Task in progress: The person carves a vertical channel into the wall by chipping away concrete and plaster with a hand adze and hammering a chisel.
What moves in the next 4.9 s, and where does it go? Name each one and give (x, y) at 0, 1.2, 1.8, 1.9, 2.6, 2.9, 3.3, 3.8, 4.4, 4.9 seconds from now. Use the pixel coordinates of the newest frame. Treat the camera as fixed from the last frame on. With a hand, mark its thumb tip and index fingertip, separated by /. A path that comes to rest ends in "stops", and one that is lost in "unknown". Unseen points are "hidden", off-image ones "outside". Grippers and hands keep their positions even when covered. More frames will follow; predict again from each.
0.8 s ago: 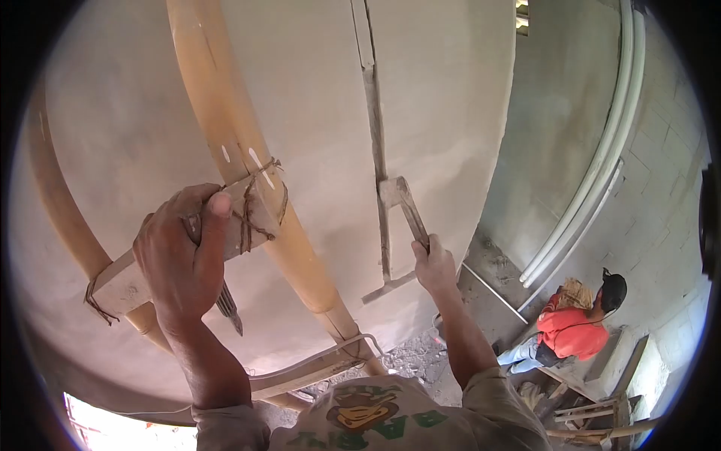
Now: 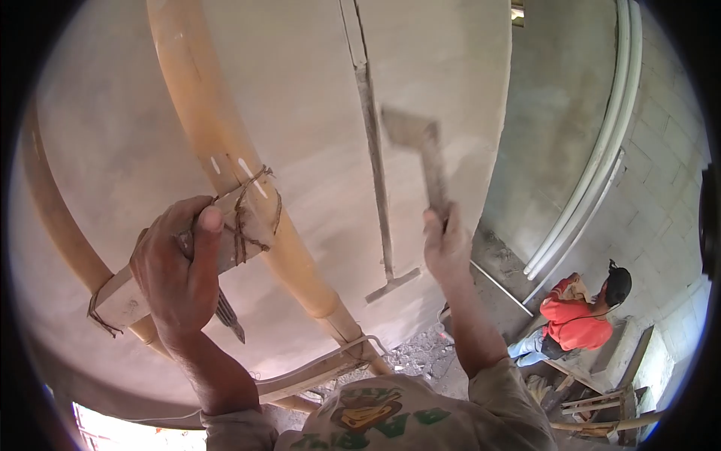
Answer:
metal hand adze: (430, 156) (450, 136) (432, 150) (399, 177) (398, 192) (405, 194) (396, 223) (401, 212) (404, 284) (405, 320)
steel chisel: (220, 302) (216, 303) (215, 298) (219, 299) (220, 306) (220, 305) (221, 303) (223, 301) (228, 290) (230, 298)
left hand: (213, 206)/(204, 210) (211, 210)/(200, 210) (215, 208)/(204, 205) (216, 210)/(205, 208) (213, 210)/(205, 210) (216, 213)/(205, 212) (213, 213)/(204, 210) (214, 212)/(207, 206) (207, 212)/(210, 198) (176, 219)/(182, 200)
right hand: (428, 215)/(438, 217) (420, 195)/(435, 193) (407, 205)/(418, 206) (403, 221)/(412, 223) (401, 232)/(409, 235) (406, 240)/(416, 243) (402, 257)/(411, 261) (405, 252)/(412, 255) (408, 311)/(416, 315) (406, 337)/(411, 339)

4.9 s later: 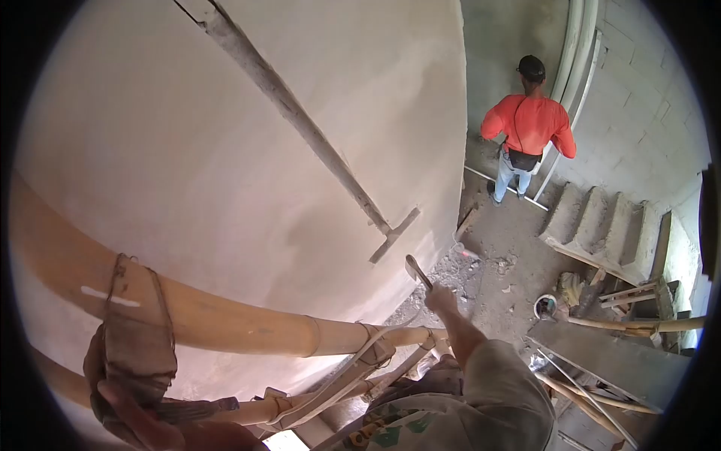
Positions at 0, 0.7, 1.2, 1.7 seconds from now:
metal hand adze: (419, 274) (429, 283) (278, 314) (291, 316)
steel chisel: (189, 409) (189, 424) hidden hidden
left hand: (94, 379)/(95, 333) (130, 377)/(121, 344) (145, 404)/(104, 362) (147, 414)/(107, 373)
right hand: (426, 293)/(432, 292) (420, 322)/(427, 321) (243, 346)/(253, 309) (265, 346)/(268, 313)

